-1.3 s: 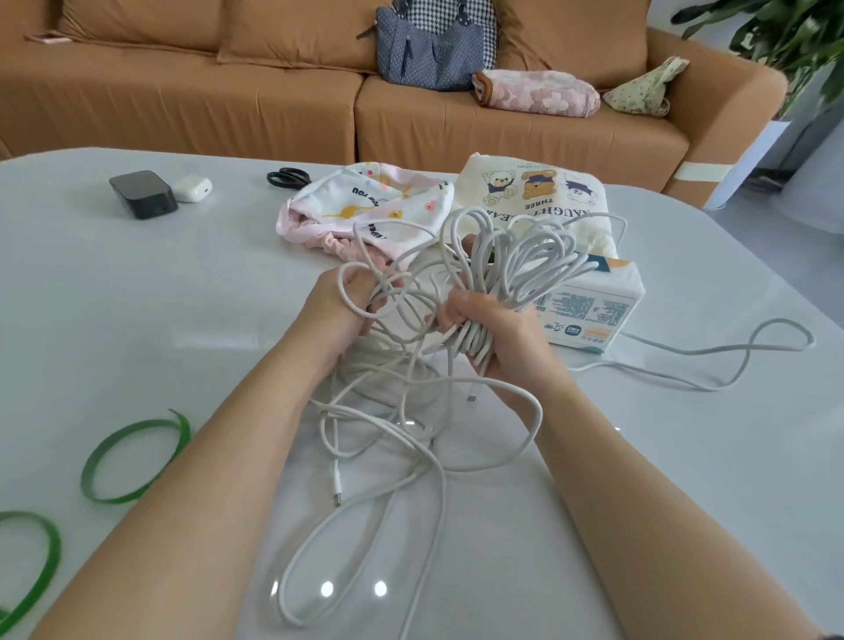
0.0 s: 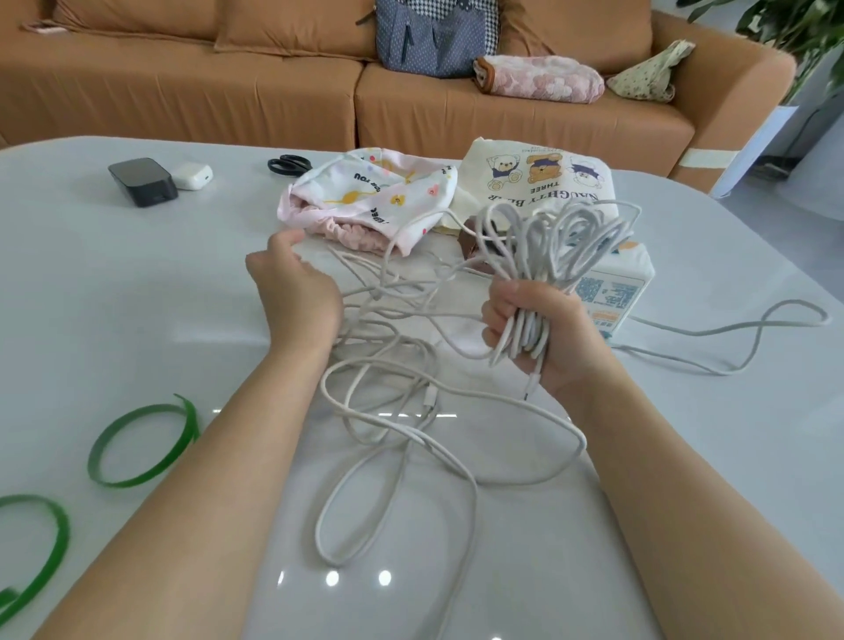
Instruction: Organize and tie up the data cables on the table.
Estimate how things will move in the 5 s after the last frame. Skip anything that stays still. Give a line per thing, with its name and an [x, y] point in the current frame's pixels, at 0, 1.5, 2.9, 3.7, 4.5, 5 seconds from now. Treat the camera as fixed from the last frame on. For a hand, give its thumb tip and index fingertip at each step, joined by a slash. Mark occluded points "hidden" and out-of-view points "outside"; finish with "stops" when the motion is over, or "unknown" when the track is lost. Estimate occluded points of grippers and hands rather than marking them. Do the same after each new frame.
coiled white data cable: [534, 271] [515, 266] [465, 301] [566, 250] [542, 259] [512, 263]
left hand: [293, 269]/[297, 232] [427, 288]/[407, 302] [380, 290]/[417, 267] [373, 252]/[383, 268] [397, 260]/[397, 252] [428, 285]/[428, 280]
right hand: [496, 298]/[507, 297] [461, 278]/[444, 274] [421, 362]/[432, 362] [506, 255]/[506, 246] [484, 265]/[480, 247] [445, 293]/[454, 275]

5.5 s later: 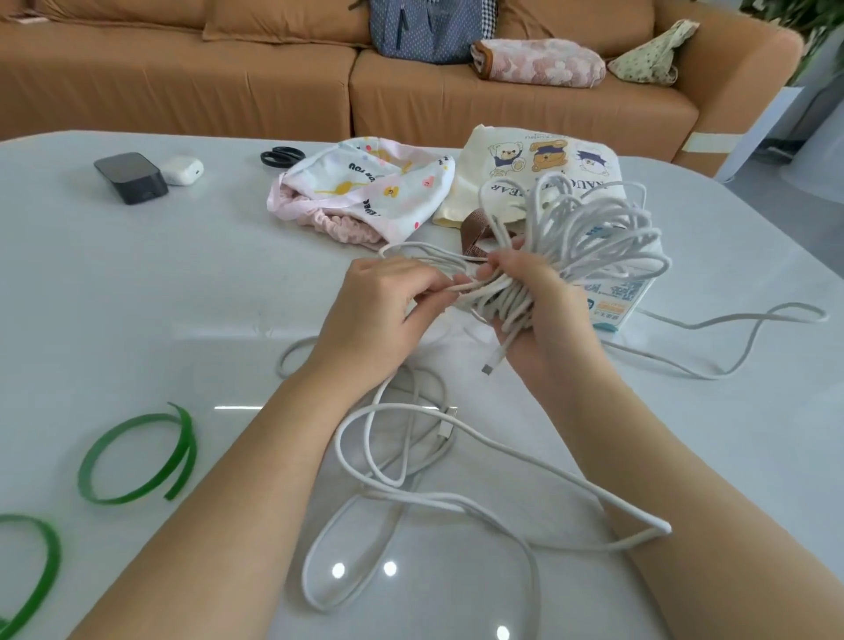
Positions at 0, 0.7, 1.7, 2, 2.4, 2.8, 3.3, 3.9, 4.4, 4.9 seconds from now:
coiled white data cable: [557, 253] [512, 272] [481, 289] [482, 285] [493, 279] [449, 363] [460, 384] [459, 340] [439, 327] [456, 313]
left hand: [456, 288]/[451, 295] [393, 258]/[394, 244] [446, 272]/[444, 274] [445, 271]/[446, 273] [377, 245]/[393, 214] [392, 238]/[431, 235] [422, 303]/[443, 303] [488, 307]/[436, 276] [487, 367]/[479, 327] [457, 343]/[456, 323]
right hand: [488, 260]/[498, 257] [457, 324]/[465, 313] [441, 331]/[452, 315] [456, 326]/[459, 317] [472, 327]/[467, 320] [494, 322]/[469, 324] [464, 316]/[464, 330] [528, 323]/[503, 315] [491, 284]/[485, 287] [505, 300]/[485, 301]

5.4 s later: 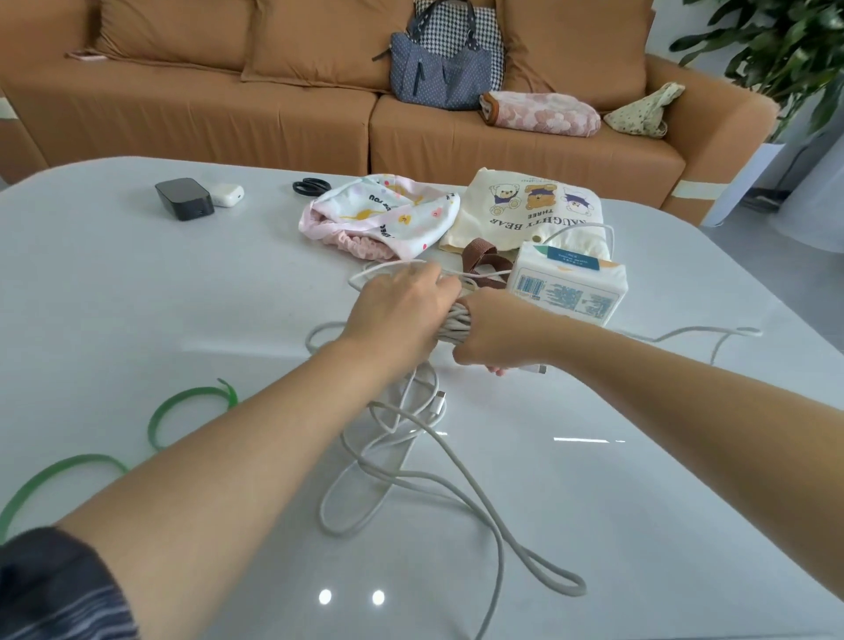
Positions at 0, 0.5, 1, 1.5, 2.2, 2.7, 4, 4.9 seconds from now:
coiled white data cable: [452, 319] [463, 319] [502, 271] [485, 280] [426, 280] [445, 281] [414, 304] [424, 302]
green cable tie: [190, 409] [190, 409] [190, 409] [190, 409] [185, 419] hidden [345, 261] [426, 258]
loose white data cable: [393, 455] [445, 471] [392, 304] [390, 329] [347, 280] stops
left hand: [411, 334]/[433, 305] [473, 516]/[461, 461] [395, 309]/[386, 308] [378, 293]/[381, 275] [283, 361]/[277, 341] [295, 330]/[325, 280] [363, 268]/[367, 263] [405, 266]/[414, 254]
right hand: [463, 347]/[468, 347] [475, 350]/[489, 342] [506, 312]/[509, 313] [487, 323]/[492, 325] [430, 311]/[443, 307] [446, 318]/[453, 311] [405, 327]/[407, 312] [447, 326]/[440, 296]

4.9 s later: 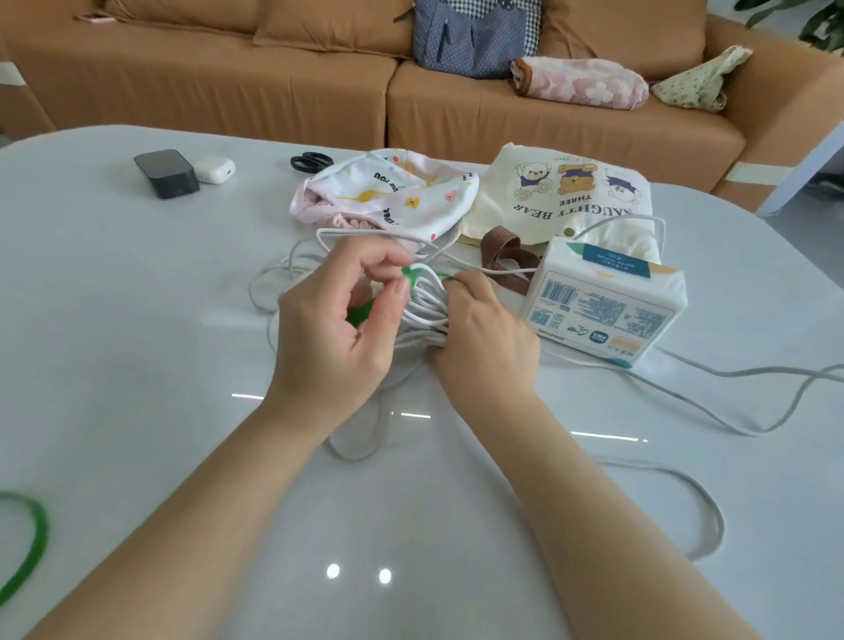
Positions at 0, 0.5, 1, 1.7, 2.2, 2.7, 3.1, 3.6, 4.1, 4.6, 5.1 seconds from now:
coiled white data cable: [427, 306] [434, 289] [457, 281] [464, 302] [458, 306] [461, 316] [447, 334] [443, 335] [441, 337] [445, 339] [449, 337]
green cable tie: [382, 293] [434, 304] [448, 301] [453, 311] [431, 314] [434, 325] [423, 324] [420, 324] [415, 326] [419, 328] [425, 324]
left hand: [395, 270]/[405, 255] [422, 314]/[424, 303] [413, 312]/[393, 331] [407, 320]/[404, 338] [428, 339]/[434, 325] [422, 338]/[427, 341] [420, 329]/[426, 331] [422, 334]/[427, 324] [415, 337]/[422, 331] [416, 332]/[421, 335] [406, 313]/[413, 320]
right hand: [453, 337]/[447, 300] [450, 329]/[453, 305] [465, 328]/[476, 314] [444, 351]/[450, 344] [459, 339]/[425, 323] [435, 360]/[436, 353] [411, 369]/[429, 333] [402, 348]/[420, 328] [408, 348]/[421, 340] [410, 355]/[409, 345] [425, 352]/[430, 358]

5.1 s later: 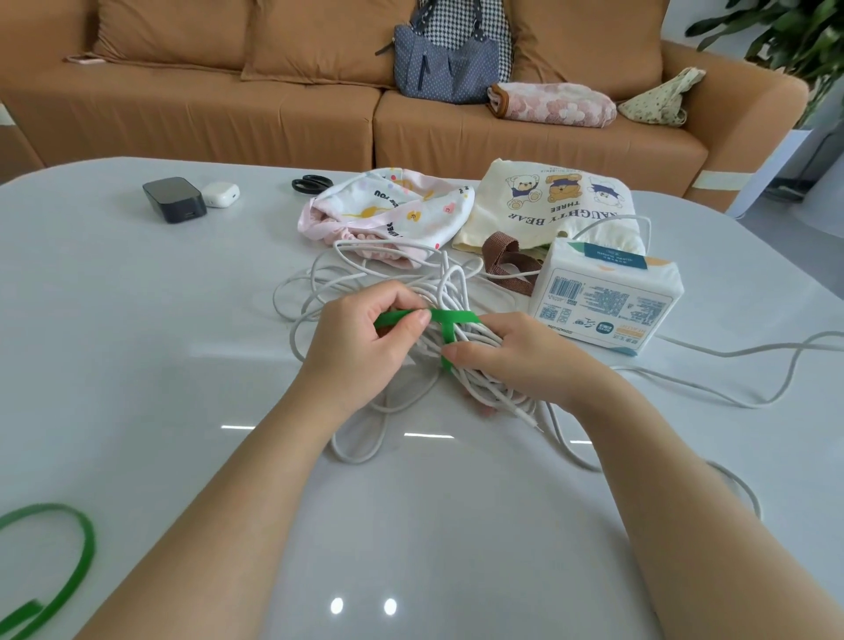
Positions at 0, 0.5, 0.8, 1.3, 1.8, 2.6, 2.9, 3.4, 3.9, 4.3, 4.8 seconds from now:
coiled white data cable: [464, 333] [459, 328] [453, 319] [447, 315] [448, 314] [477, 336] [476, 343] [471, 344] [462, 340] [460, 288] [454, 282]
green cable tie: [443, 321] [444, 320] [443, 318] [441, 316] [442, 314] [471, 330] [470, 343] [462, 340] [457, 335] [456, 292] [452, 282]
left hand: [426, 310]/[434, 315] [424, 317]/[430, 322] [425, 314]/[427, 326] [425, 314]/[427, 325] [425, 312]/[429, 324] [451, 340]/[447, 346] [456, 354]/[452, 360] [449, 352]/[444, 354] [431, 323]/[423, 338] [415, 300]/[418, 326] [421, 297]/[422, 326]
right hand: [443, 347]/[447, 354] [450, 351]/[476, 309] [442, 349]/[452, 334] [446, 332]/[463, 321] [447, 331]/[466, 321] [489, 305]/[496, 314] [474, 322]/[489, 329] [472, 314]/[474, 323] [459, 345]/[470, 328] [471, 303]/[477, 292] [463, 287]/[440, 289]

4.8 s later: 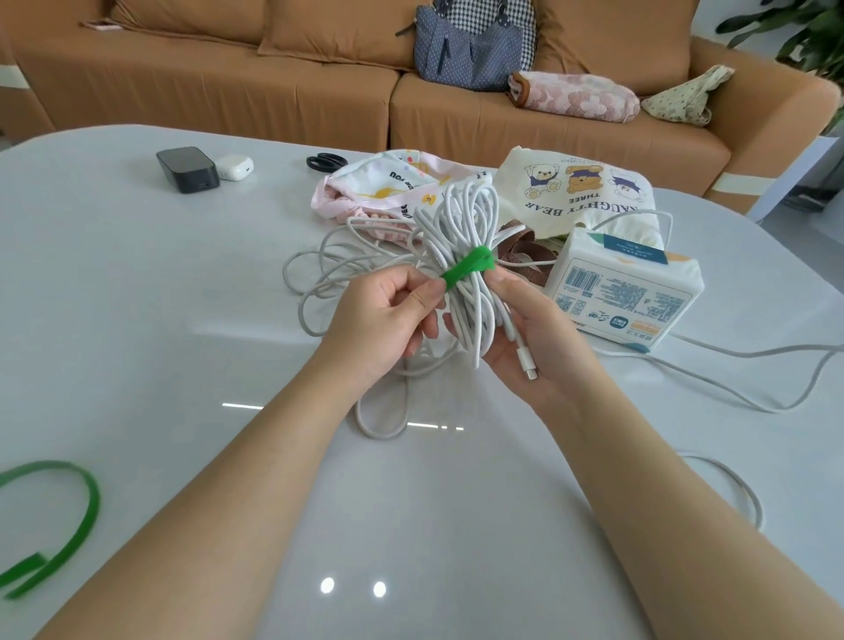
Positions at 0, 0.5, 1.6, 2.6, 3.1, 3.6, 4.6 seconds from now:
coiled white data cable: [470, 267] [469, 271] [418, 275] [311, 266] [269, 255] [283, 255] [275, 258]
green cable tie: [468, 265] [467, 267] [421, 262] [311, 255] [266, 253] [285, 255] [277, 250]
loose white data cable: [348, 267] [348, 267] [410, 350] [399, 322] [403, 321] [429, 318] [440, 296]
left hand: [435, 279]/[436, 308] [429, 280]/[427, 306] [401, 236]/[386, 260] [271, 245]/[253, 237] [222, 270]/[237, 238] [252, 263]/[260, 240] [416, 339]/[399, 335]
right hand: [479, 271]/[455, 273] [481, 277]/[451, 275] [468, 295]/[451, 295] [412, 334]/[418, 339] [441, 328]/[425, 330] [465, 331]/[464, 317] [537, 292]/[514, 297]

